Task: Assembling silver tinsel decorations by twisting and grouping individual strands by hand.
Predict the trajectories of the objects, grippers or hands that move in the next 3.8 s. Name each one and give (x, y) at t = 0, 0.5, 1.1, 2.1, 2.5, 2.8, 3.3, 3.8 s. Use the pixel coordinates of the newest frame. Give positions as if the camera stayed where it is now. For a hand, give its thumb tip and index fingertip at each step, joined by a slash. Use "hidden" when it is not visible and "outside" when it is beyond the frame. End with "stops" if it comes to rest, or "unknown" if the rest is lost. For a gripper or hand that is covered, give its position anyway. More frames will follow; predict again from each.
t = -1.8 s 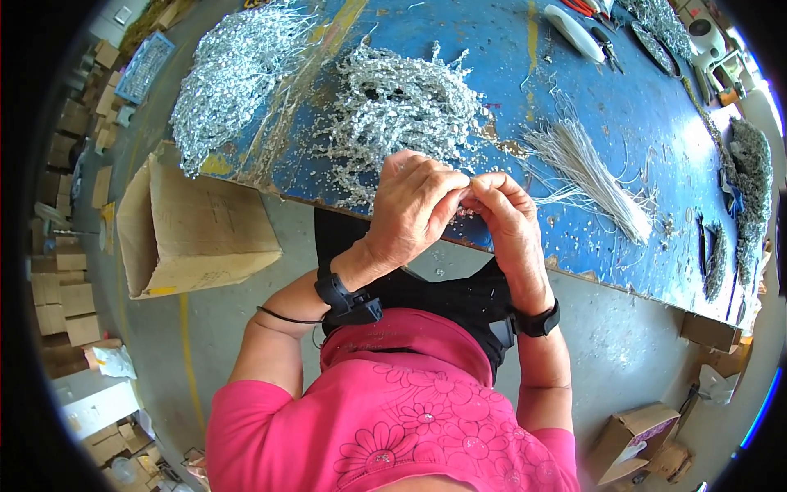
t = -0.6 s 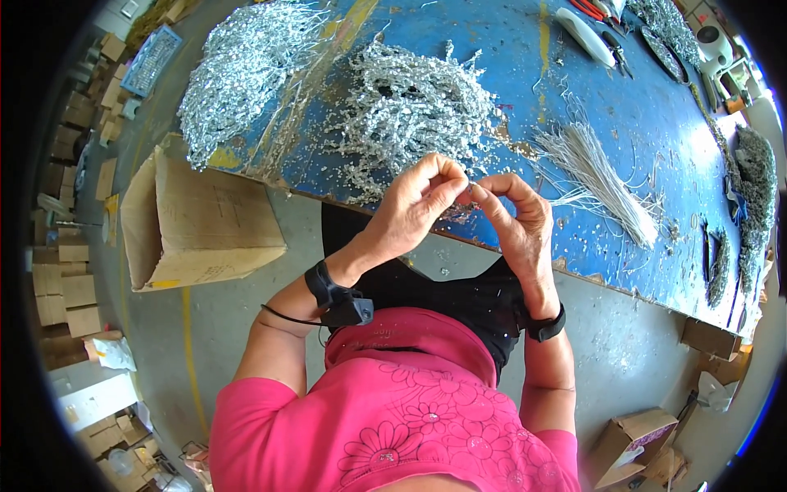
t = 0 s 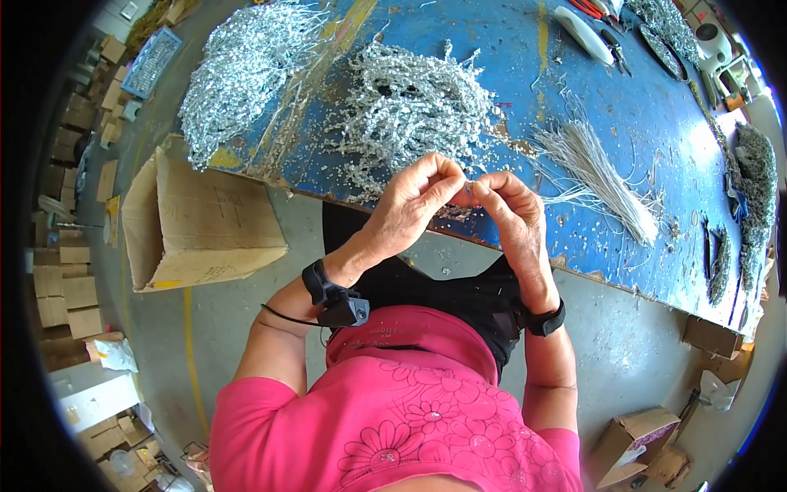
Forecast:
silver tinsel bundle: (456, 213) (450, 209) (458, 209) (453, 208) (446, 208) (434, 209) (443, 206) (293, 134)
thin silver string: hidden (465, 182) (461, 195) (458, 189) (443, 190) (450, 191) hidden hidden
left hand: (458, 178)/(462, 184) (446, 176)/(448, 178) (461, 196)/(475, 182) (445, 193)/(445, 186) (437, 197)/(436, 189) (432, 178)/(432, 174) (452, 216)/(456, 184) (222, 128)/(239, 105)
right hand: (478, 188)/(472, 189) (479, 191)/(477, 192) (476, 194)/(470, 194) (478, 196)/(482, 191) (472, 194)/(474, 190) (463, 210)/(466, 202) (460, 192)/(461, 176) (416, 198)/(425, 156)

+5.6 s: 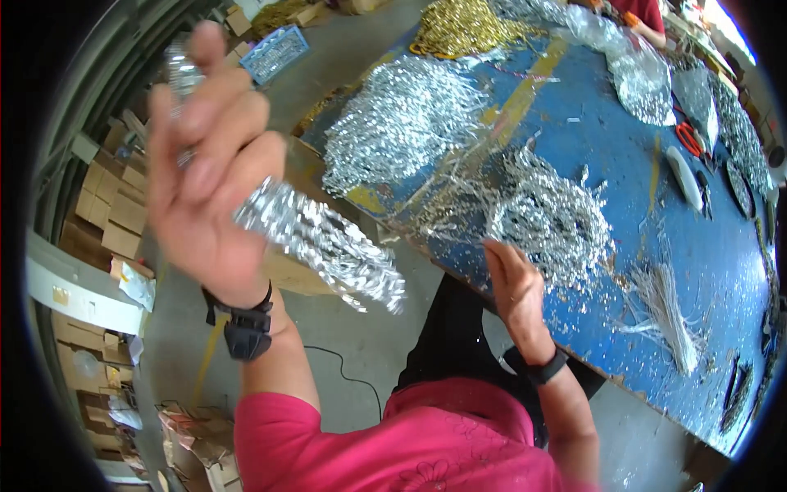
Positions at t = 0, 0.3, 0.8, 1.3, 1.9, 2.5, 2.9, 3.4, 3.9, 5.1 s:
silver tinsel bundle: (301, 231) (314, 49) hidden hidden hidden hidden hidden hidden hidden hidden
silver tinsel bundle: hidden hidden hidden (490, 134) (522, 302) (535, 325) (534, 322) (535, 332) (532, 331) (533, 340)
thin silver string: hidden hidden hidden hidden hidden hidden hidden (570, 316) (568, 317) (553, 332)
left hand: (155, 96)/(219, 26) (321, 52)/(323, 42) (523, 279)/(553, 268) (434, 72)/(458, 64) (512, 277)/(523, 241) (546, 303)/(556, 290) (542, 296)/(556, 285) (542, 304)/(558, 301) (541, 307)/(555, 301) (552, 314)/(556, 309)
right hand: (486, 253)/(485, 243) (527, 273)/(526, 260) (541, 294)/(539, 281) (529, 295)/(557, 256) (590, 346)/(608, 327) (566, 351)/(583, 330) (567, 359)/(576, 353) (574, 332)/(585, 330) (569, 330)/(579, 331) (543, 347)/(542, 341)

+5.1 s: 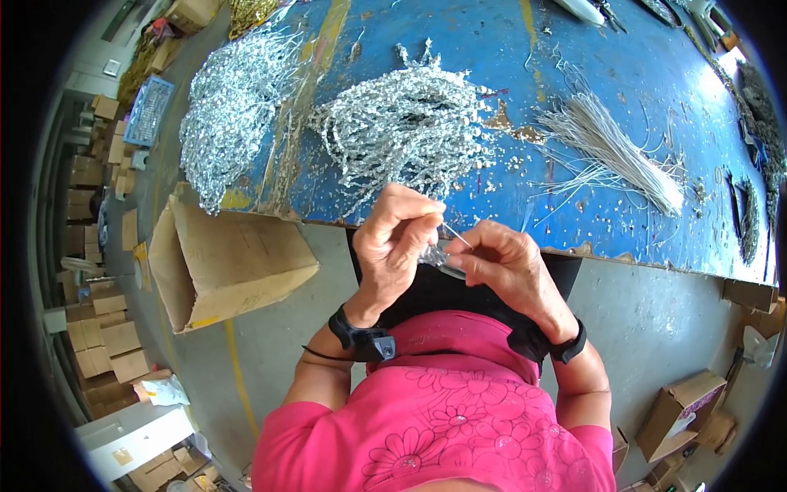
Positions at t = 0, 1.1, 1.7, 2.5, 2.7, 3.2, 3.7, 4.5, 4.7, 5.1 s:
silver tinsel bundle: (435, 255) (462, 244) (470, 254) (484, 270) (534, 293) (598, 213) (588, 211) (597, 216) (594, 214) (586, 208)
thin silver string: (456, 235) hidden hidden hidden hidden (483, 169) (471, 178) stops
left hand: (437, 216)/(438, 208) (469, 219)/(468, 209) (473, 232)/(471, 218) (487, 251)/(489, 237) (502, 188)/(498, 170) (478, 177)/(476, 169) (464, 186)/(465, 166) (448, 174)/(445, 170) (450, 164)/(446, 161) (465, 191)/(464, 182)
right hand: (458, 255)/(455, 248) (479, 223)/(487, 216) (474, 236)/(479, 228) (505, 245)/(496, 249) (533, 197)/(529, 196) (503, 183)/(501, 181) (491, 189)/(490, 184) (498, 185)/(497, 166) (493, 194)/(491, 180) (481, 195)/(479, 176)

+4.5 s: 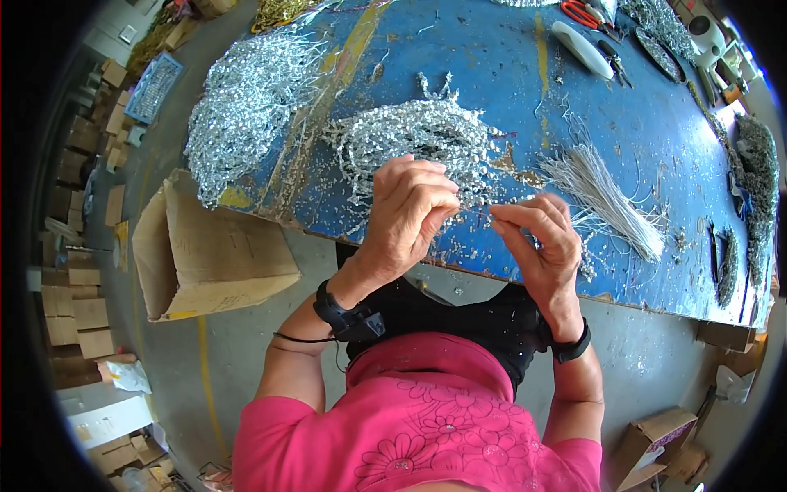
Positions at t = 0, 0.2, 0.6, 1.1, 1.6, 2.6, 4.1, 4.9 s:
silver tinsel bundle: (584, 258) (581, 256) (575, 250) (569, 248) (564, 250) (574, 251) (516, 252) (515, 252)
left hand: (455, 207)/(454, 203) (457, 199)/(455, 196) (465, 224)/(467, 216) (468, 228)/(469, 223) (467, 214)/(469, 209) (470, 205)/(479, 211) (496, 223)/(495, 214) (480, 211)/(480, 204)
right hand: (498, 223)/(500, 206) (492, 230)/(492, 218) (481, 230)/(482, 213) (478, 240)/(480, 228) (476, 227)/(483, 217) (494, 227)/(489, 214) (511, 213)/(505, 217) (502, 215)/(492, 211)

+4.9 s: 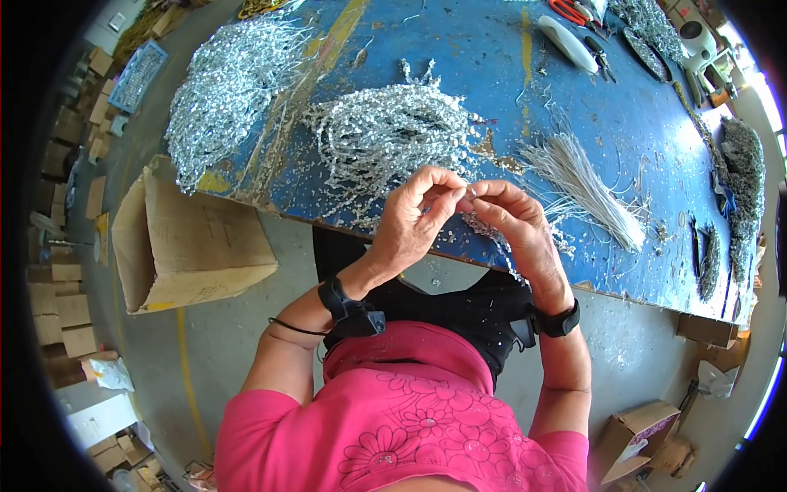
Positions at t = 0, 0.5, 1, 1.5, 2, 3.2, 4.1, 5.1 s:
silver tinsel bundle: (494, 236) (552, 232) (506, 257) (502, 255) (502, 259) (545, 236) stops
thin silver string: (471, 192) (466, 194) (468, 198) (468, 197) (465, 198) (450, 205) (442, 207) (443, 213)
left hand: (458, 195)/(459, 187) (452, 192)/(452, 188) (452, 195)/(450, 191) (453, 200)/(450, 196) (448, 202)/(449, 197) (437, 203)/(437, 201) (421, 197)/(422, 195) (436, 225)/(434, 207)
right hand: (481, 199)/(471, 195) (467, 205)/(469, 200) (472, 206)/(471, 202) (478, 205)/(475, 203) (477, 205)/(468, 198) (463, 208)/(452, 214) (460, 222)/(449, 222) (455, 224)/(445, 226)

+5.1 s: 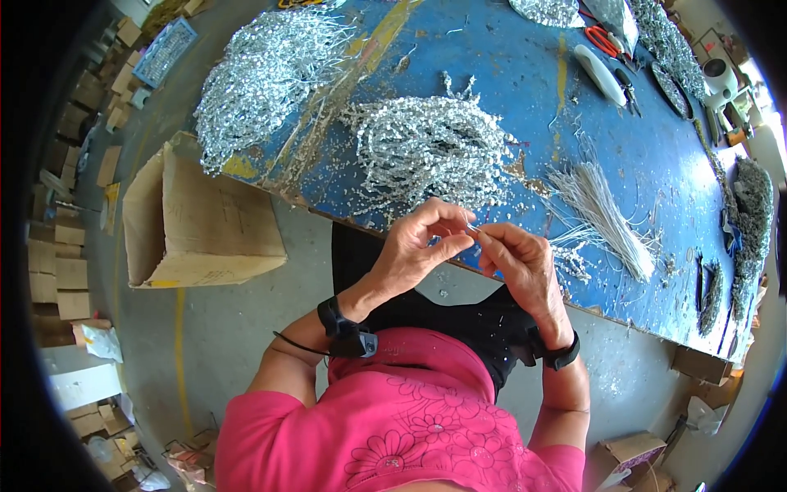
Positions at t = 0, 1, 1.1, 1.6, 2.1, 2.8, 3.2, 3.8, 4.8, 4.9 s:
silver tinsel bundle: (567, 258) (525, 272) (429, 318) (188, 65) hidden hidden hidden hidden hidden hidden
silver tinsel bundle: hidden hidden hidden hidden hidden (436, 154) (358, 8) (418, 110) (390, 197) (388, 198)
pile of loose silver tinsel strands: (429, 150) (429, 150) (429, 150) (429, 150) (429, 150) (464, 146) (436, 106) (444, 130) stops
left hand: (466, 238)/(466, 221) (522, 288)/(537, 271) (461, 248)/(487, 250) (245, 43)/(242, 27) (446, 203)/(453, 190) (441, 123)/(448, 109) outside (446, 147)/(455, 129) (478, 221)/(487, 209) (477, 219)/(486, 207)
right hand: (485, 239)/(474, 240) (615, 250)/(600, 239) (575, 231)/(575, 208) (519, 259)/(519, 248) (506, 260)/(512, 248) (535, 272)/(541, 252) (522, 292)/(530, 274) (524, 274)/(532, 270) (493, 225)/(497, 217) (492, 225)/(496, 216)

